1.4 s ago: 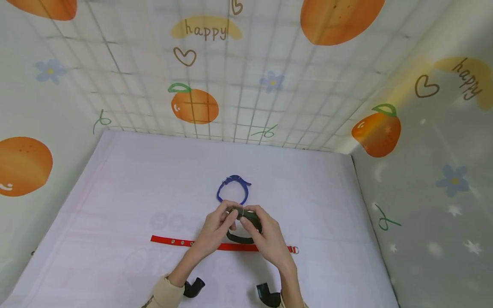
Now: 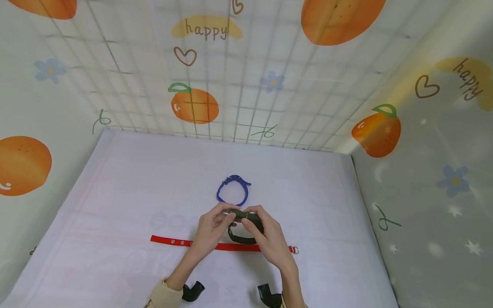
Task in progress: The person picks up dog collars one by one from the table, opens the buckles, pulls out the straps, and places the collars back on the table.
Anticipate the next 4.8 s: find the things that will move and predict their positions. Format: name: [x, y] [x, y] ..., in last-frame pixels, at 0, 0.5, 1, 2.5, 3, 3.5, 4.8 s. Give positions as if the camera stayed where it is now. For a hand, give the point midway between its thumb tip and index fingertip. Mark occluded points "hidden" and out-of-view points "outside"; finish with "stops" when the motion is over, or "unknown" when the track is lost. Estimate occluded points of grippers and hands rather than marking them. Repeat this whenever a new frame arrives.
left hand: [253, 210] [247, 206] [254, 213] [258, 219] [261, 221] [261, 222] [255, 217]

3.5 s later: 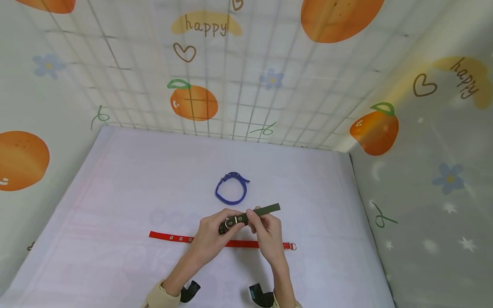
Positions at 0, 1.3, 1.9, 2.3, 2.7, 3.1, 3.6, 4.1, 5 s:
left hand: [259, 219] [254, 214] [254, 214] [254, 214] [255, 213] [255, 215] [251, 215] stops
right hand: [264, 215] [253, 217] [253, 216] [257, 213] [253, 216] [258, 219] [262, 217] [264, 215] [263, 213]

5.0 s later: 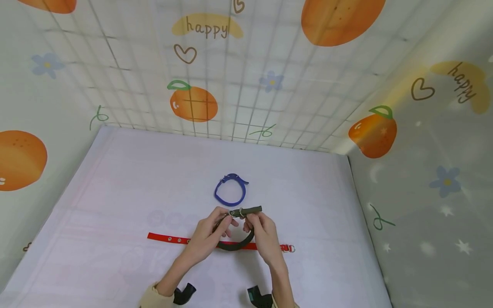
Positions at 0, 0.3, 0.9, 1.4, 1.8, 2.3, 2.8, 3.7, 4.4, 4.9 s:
dark green dog collar: [235, 228] [234, 230] [233, 230] [233, 232] [231, 235] [232, 235] [231, 238] [230, 223] [219, 215] [219, 220]
left hand: [249, 215] [250, 216] [246, 216] [250, 216] [250, 219] [246, 223] [239, 217] [187, 198] [176, 202] [177, 205]
right hand: [262, 215] [263, 217] [263, 214] [259, 215] [257, 215] [259, 215] [265, 210] [303, 202] [302, 209] [302, 213]

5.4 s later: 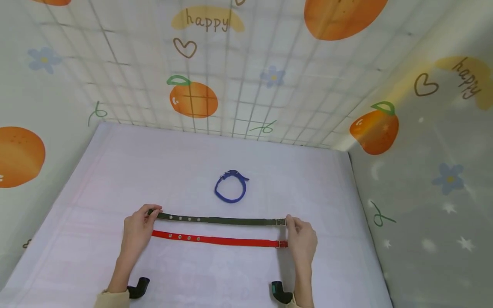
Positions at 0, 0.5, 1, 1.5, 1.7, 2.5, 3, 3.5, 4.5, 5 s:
dark green dog collar: [219, 221] [217, 228] [216, 232] stops
left hand: [180, 207] [176, 215] [175, 218] [173, 217] [173, 217] [191, 196] [225, 184] [235, 186] stops
right hand: [302, 214] [299, 221] [300, 227] [300, 227] [300, 227] [297, 214] [270, 194] [257, 190] [259, 189] [258, 194]

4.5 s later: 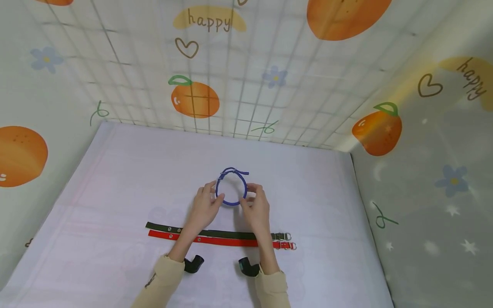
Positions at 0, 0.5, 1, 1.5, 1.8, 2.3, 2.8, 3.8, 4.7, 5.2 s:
blue dog collar: [231, 187] [231, 194] [230, 204] [230, 211] [231, 214] [234, 218] stops
left hand: [237, 187] [238, 188] [239, 192] [244, 201] [246, 205] [247, 207] [246, 208] [247, 206] [239, 202] [245, 207]
right hand: [260, 189] [260, 195] [256, 203] [258, 208] [256, 208] [249, 208] [249, 209] [250, 208] [250, 206] [247, 210]

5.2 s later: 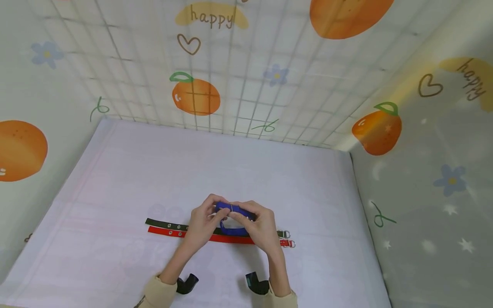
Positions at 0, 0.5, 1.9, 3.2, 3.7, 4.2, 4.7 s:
left hand: [245, 205] [242, 203] [235, 198] [242, 203] [247, 208] stops
right hand: [247, 208] [248, 206] [250, 205] [250, 201] [252, 204] [255, 206] [259, 204]

